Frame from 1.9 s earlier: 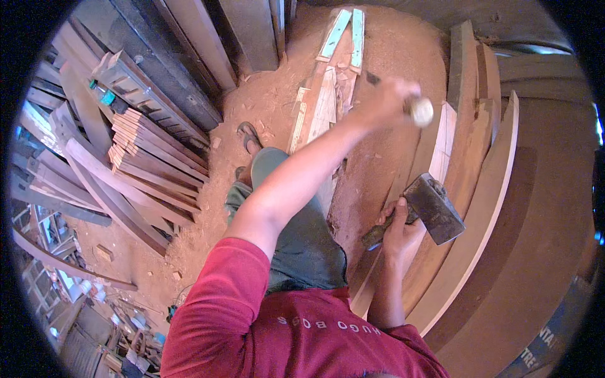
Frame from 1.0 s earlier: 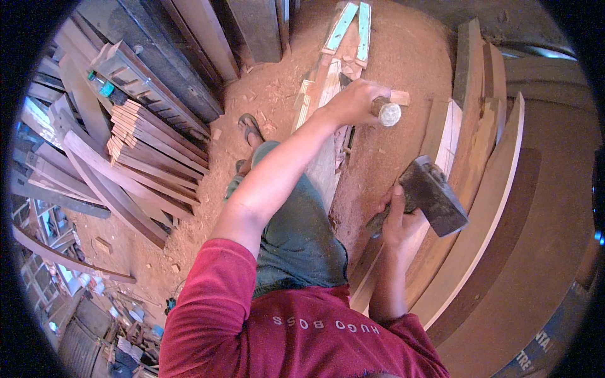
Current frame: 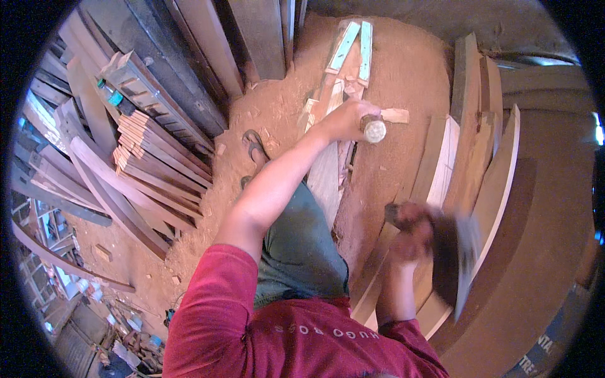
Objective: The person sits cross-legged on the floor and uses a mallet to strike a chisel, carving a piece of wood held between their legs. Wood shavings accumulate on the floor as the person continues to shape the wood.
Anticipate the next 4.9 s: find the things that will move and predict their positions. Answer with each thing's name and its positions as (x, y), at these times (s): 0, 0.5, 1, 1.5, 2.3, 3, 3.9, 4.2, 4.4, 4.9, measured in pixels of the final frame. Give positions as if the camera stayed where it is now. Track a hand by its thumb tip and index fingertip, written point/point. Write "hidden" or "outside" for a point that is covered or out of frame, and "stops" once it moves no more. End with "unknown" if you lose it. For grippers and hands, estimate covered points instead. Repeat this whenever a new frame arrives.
wooden-handled chisel: (365, 121) (364, 118) (395, 117) (382, 113) (374, 107) (378, 103) (375, 109) (371, 109) stops
metal hatchet used as a mallet: (440, 246) (382, 166) (422, 211) (410, 200) (399, 153) (416, 156) (450, 211) (398, 153) (431, 210) (397, 159)
left hand: (374, 131)/(376, 119) (374, 130)/(377, 116) (406, 132)/(411, 119) (391, 126)/(392, 109) (382, 119)/(383, 104) (387, 112)/(382, 100) (384, 119)/(382, 106) (382, 117)/(378, 108) stops
right hand: (426, 209)/(414, 203) (369, 169)/(372, 170) (401, 198)/(397, 204) (390, 192)/(386, 201) (384, 158)/(388, 167) (396, 152)/(398, 157) (426, 191)/(418, 198) (388, 157)/(393, 156) (396, 179)/(391, 169) (375, 157)/(380, 150)

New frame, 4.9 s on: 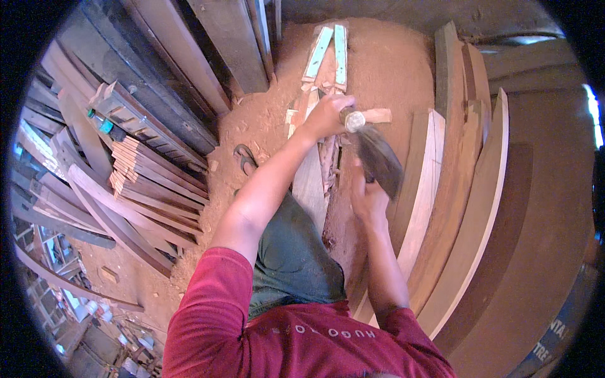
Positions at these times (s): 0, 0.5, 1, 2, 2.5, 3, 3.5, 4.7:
wooden-handled chisel: (345, 113) (294, 73) (202, 237) (274, 310) (285, 320) (224, 326) (182, 276) (338, 126)
metal hatchet used as a mallet: (377, 163) (387, 202) (358, 253) (396, 282) (396, 278) (397, 276) hidden (390, 332)
left hand: (355, 124)/(351, 113) (288, 53)/(290, 63) (213, 238)/(206, 230) (289, 309)/(279, 300) (292, 322)/(299, 315) (243, 322)/(236, 314) (203, 267)/(195, 258) (364, 130)/(353, 129)
right hand: (353, 163)/(360, 155) (367, 203)/(369, 200) (347, 260)/(349, 257) (388, 284)/(397, 282) (389, 279)/(399, 275) (390, 281)/(401, 276) (394, 288)/(401, 285) (412, 297)/(405, 297)

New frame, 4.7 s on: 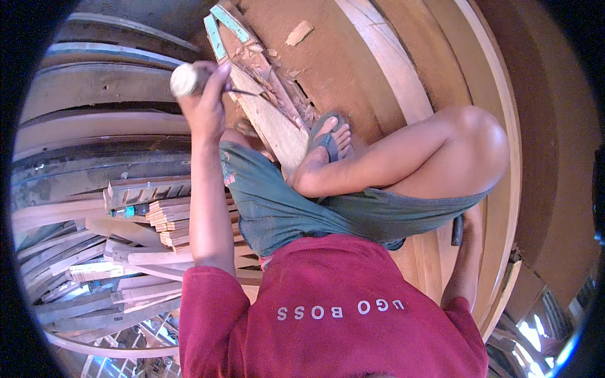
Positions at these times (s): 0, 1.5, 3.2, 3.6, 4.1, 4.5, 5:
wooden-handled chisel: (203, 83) (231, 51) (231, 56) (223, 55) (232, 63) (217, 51) (235, 47)
metal hatchet used as a mallet: (458, 230) (440, 100) (231, 25) outside (222, 39) (342, 97) (341, 100)
left hand: (226, 65)/(219, 73) (250, 48)/(251, 48) (252, 49)/(250, 45) (250, 51)/(247, 47) (253, 54)/(249, 48) (226, 39)/(224, 42) (255, 42)/(252, 46)
right hand: (460, 176)/(454, 180) (414, 118)/(428, 105) (251, 45)/(260, 23) (212, 28)/(225, 1) (244, 51)/(253, 31) (326, 117)/(334, 116) (325, 125)/(333, 126)

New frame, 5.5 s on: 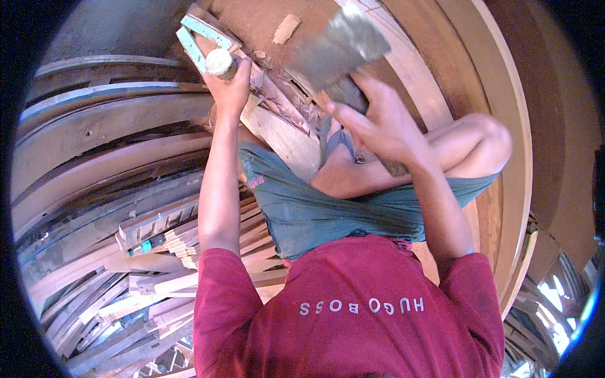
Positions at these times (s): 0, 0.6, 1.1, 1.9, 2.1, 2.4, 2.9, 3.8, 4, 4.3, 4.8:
wooden-handled chisel: (225, 68) (221, 80) (214, 79) (228, 71) (228, 71) (229, 74) (231, 90) (185, 83) (190, 96) (219, 76) (213, 75)
metal hatchet used as a mallet: (342, 66) (167, 9) (196, 35) (327, 57) (326, 58) (298, 40) (232, 76) (355, 109) (344, 128) (334, 125) (305, 78)
left hand: (246, 57)/(241, 62) (244, 67)/(235, 61) (250, 66)/(237, 57) (247, 62)/(243, 65) (250, 62)/(247, 66) (251, 61)/(245, 58) (254, 74)/(240, 65) (188, 61)/(182, 71) (196, 72)/(190, 81) (235, 58)/(232, 66) (234, 59)/(228, 62)
right hand: (330, 103)/(339, 88) (212, 53)/(224, 20) (246, 78)/(247, 49) (332, 99)/(338, 75) (328, 101)/(335, 73) (311, 90)/(324, 67) (276, 90)/(265, 63) (345, 140)/(350, 122) (336, 156)/(340, 139) (332, 156)/(337, 140) (318, 124)/(324, 92)

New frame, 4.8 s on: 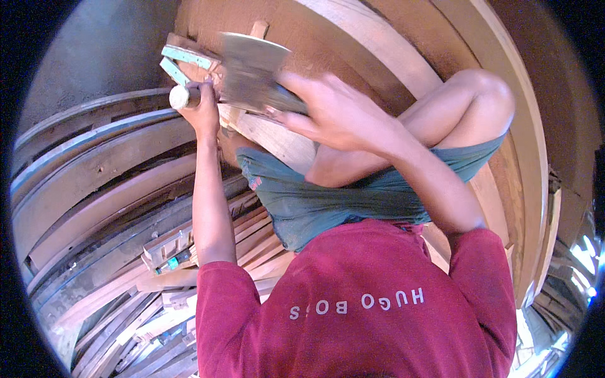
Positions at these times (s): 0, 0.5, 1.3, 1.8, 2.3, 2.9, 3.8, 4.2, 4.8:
metal hatchet used as a mallet: (258, 80) (160, 81) (173, 93) (201, 104) (284, 53) (287, 53) (295, 56) (296, 58) (184, 94)
left hand: (207, 78)/(203, 82) (221, 83)/(206, 76) (223, 94)/(212, 86) (228, 92)/(213, 85) (202, 73)/(202, 79) (206, 76)/(205, 83) (206, 76)/(202, 81) (207, 77)/(204, 83) (214, 83)/(202, 76)
right hand: (281, 120)/(282, 88) (204, 88)/(194, 71) (207, 107)/(193, 82) (239, 103)/(226, 86) (287, 89)/(297, 70) (289, 93)/(296, 72) (295, 98)/(301, 76) (296, 98)/(300, 76) (214, 104)/(214, 75)

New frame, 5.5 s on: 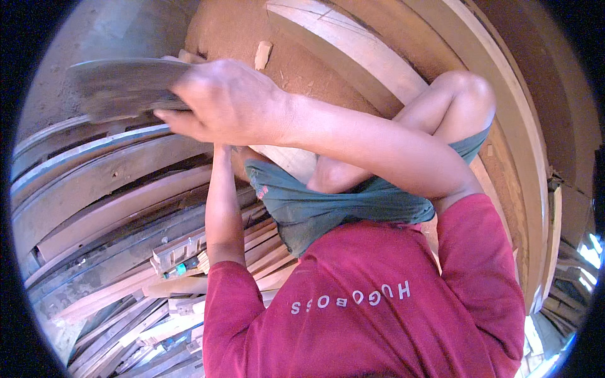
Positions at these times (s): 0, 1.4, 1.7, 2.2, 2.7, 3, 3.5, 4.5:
wooden-handled chisel: hidden (194, 103) (192, 107) (194, 106) (190, 115) (194, 118) (186, 112) (171, 100)
metal hatchet used as a mallet: (137, 90) (293, 82) (293, 86) (294, 90) (124, 78) (106, 87) (88, 84) (272, 72)
left hand: (228, 106)/(214, 97) (207, 92)/(205, 97) (205, 95)/(205, 101) (208, 94)/(206, 99) (210, 94)/(200, 92) (212, 99)/(198, 93) (212, 100)/(200, 94) (179, 87)/(178, 93)
right hand: (187, 125)/(187, 93) (287, 114)/(299, 104) (288, 118)/(299, 107) (290, 122)/(302, 111) (165, 108)/(168, 76) (144, 106)/(146, 83) (125, 114)/(139, 83) (270, 108)/(283, 90)

